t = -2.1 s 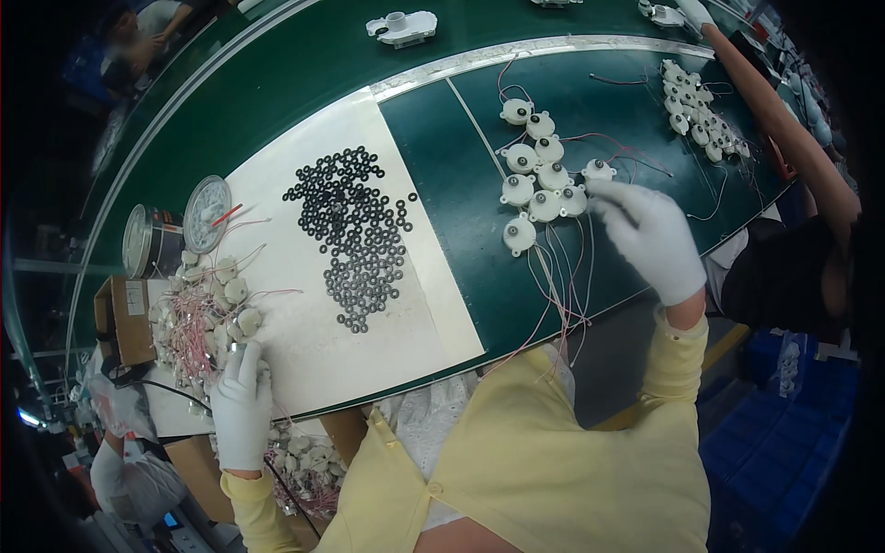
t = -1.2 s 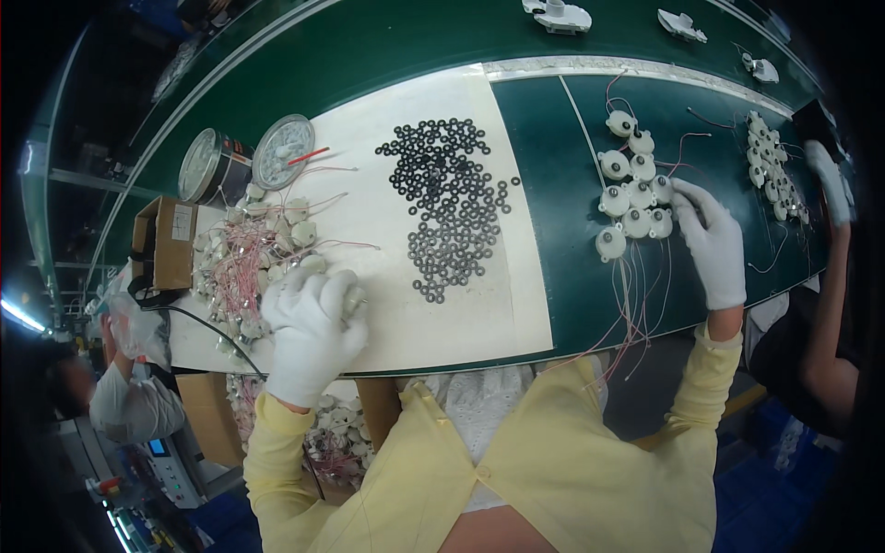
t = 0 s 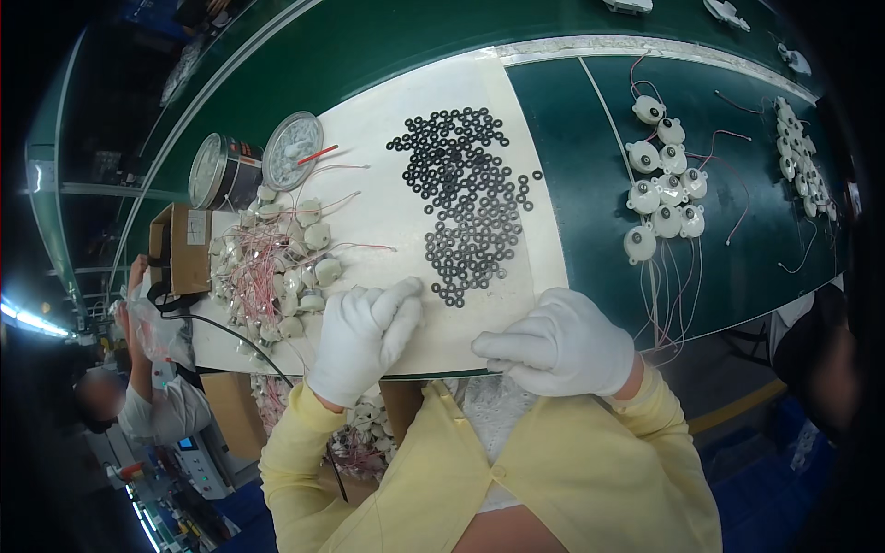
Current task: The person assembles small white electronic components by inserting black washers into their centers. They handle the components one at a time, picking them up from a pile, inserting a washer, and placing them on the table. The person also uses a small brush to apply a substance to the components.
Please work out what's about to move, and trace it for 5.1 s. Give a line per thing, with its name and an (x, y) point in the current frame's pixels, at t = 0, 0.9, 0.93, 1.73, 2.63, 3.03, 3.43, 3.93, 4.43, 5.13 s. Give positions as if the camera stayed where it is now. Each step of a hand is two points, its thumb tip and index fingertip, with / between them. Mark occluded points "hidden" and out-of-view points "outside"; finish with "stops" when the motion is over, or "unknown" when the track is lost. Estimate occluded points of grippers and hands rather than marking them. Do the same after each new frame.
white round component with wires: hidden (420, 292) (421, 292) (408, 307) (723, 254) (711, 208) stops
white round component with wires: (326, 271) (326, 271) (326, 271) (326, 271) (328, 271) (331, 253) (355, 274) (374, 291) (367, 307) (387, 295)
left hand: (413, 313)/(413, 282) (418, 301)/(420, 271) (418, 301)/(419, 271) (407, 311)/(409, 290) (326, 289)/(323, 262) (336, 265)/(325, 246) (365, 273)/(356, 259) (380, 289)/(373, 261) (348, 290)/(351, 282) (369, 315)/(391, 300)
right hand: (508, 361)/(484, 346) (503, 364)/(483, 346) (502, 364)/(483, 346) (502, 357)/(478, 333) (702, 266)/(711, 220) (740, 229)/(731, 180) (681, 320)/(671, 290) (610, 341)/(575, 317) (623, 328)/(602, 293) (614, 334)/(590, 305)

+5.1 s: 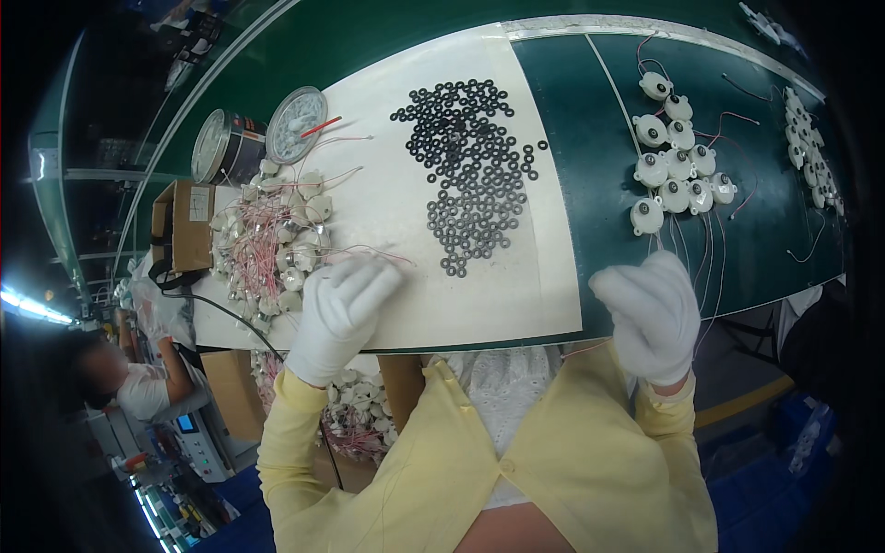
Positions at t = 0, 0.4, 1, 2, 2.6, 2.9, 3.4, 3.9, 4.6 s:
white round component with wires: (389, 267) (401, 261) (80, 283) (411, 267) (410, 275) (371, 269) (521, 336) (678, 228) (669, 223)
left hand: (370, 288)/(392, 272) (405, 283)/(403, 246) (89, 298)/(93, 226) (427, 272)/(414, 247) (416, 283)/(409, 272) (371, 241)/(380, 244) (443, 347)/(463, 307) (445, 279)/(467, 229) (680, 137)/(672, 106)
right hand: (622, 312)/(598, 277) (621, 311)/(596, 273) (621, 305)/(596, 264) (618, 307)/(592, 265) (614, 303)/(591, 265) (594, 305)/(582, 251) (511, 354)/(515, 299) (680, 253)/(695, 206) (692, 245)/(693, 235)

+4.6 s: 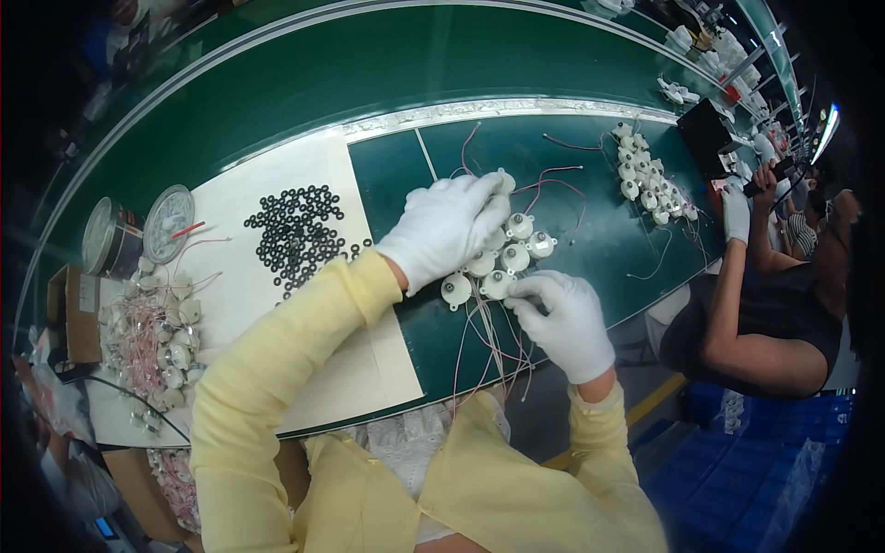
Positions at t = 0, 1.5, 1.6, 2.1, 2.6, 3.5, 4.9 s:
small red-handled brush: (187, 231) (167, 229) (153, 228) (153, 211) (173, 200) (174, 185) (534, 185)
left hand: (497, 207)/(493, 179) (273, 382)/(256, 362) (271, 382)/(255, 363) (270, 382)/(255, 367) (271, 382)/(256, 368) (271, 381)/(256, 366) (254, 396)/(248, 371)
right hand: (521, 299)/(520, 290) (185, 214)/(191, 190) (158, 215)/(169, 195) (156, 190)/(170, 189) (175, 179)/(191, 181) (174, 164)/(188, 170) (551, 174)/(531, 178)

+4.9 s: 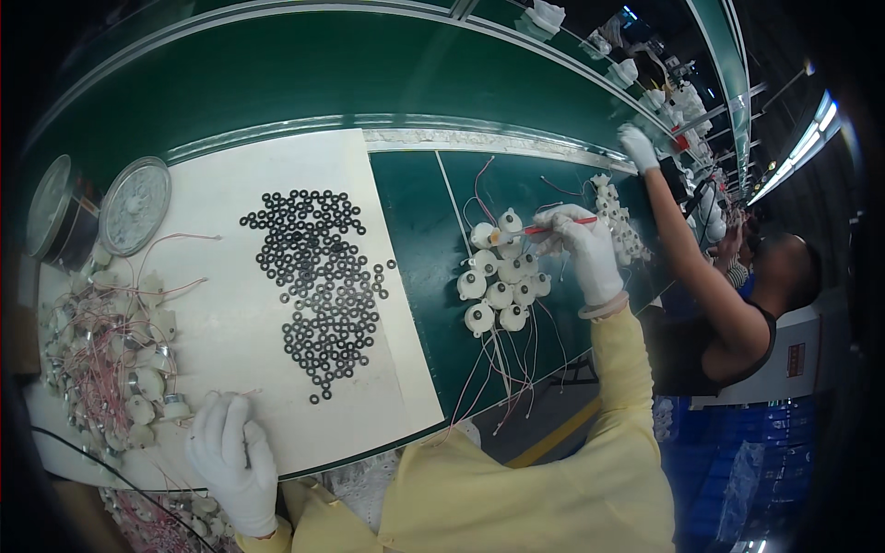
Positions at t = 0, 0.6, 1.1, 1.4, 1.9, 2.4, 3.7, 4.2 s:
small red-handled brush: (542, 228) (540, 237) (534, 239) (539, 239) (542, 221) (552, 228) (544, 245) (527, 264)
right hand: (559, 221)/(538, 220) (557, 233)/(536, 228) (551, 233)/(530, 229) (558, 235)/(536, 228) (561, 218)/(542, 209) (569, 224)/(551, 218) (564, 243)/(545, 235) (544, 258)/(524, 255)

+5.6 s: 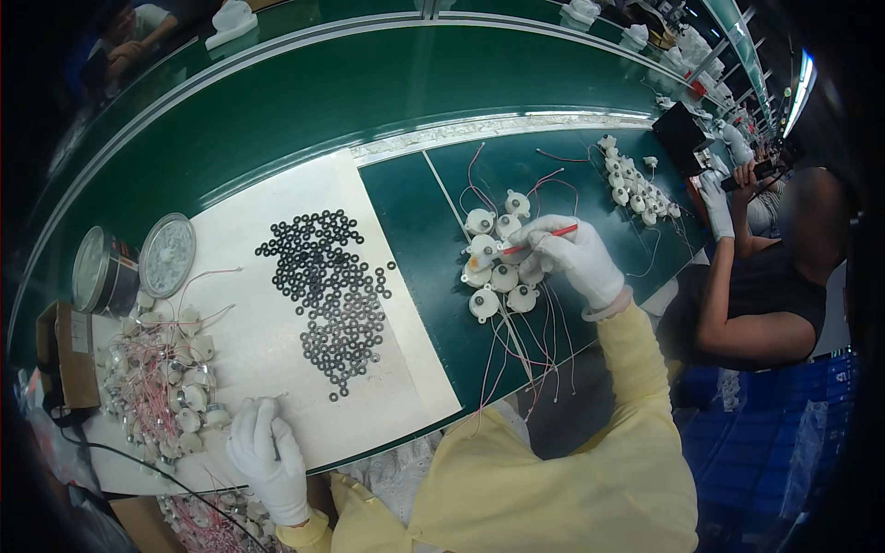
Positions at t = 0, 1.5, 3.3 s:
small red-handled brush: (523, 246) (556, 223) (569, 249)
right hand: (532, 237)/(516, 240) (570, 189)/(552, 210) (577, 266)/(561, 251)

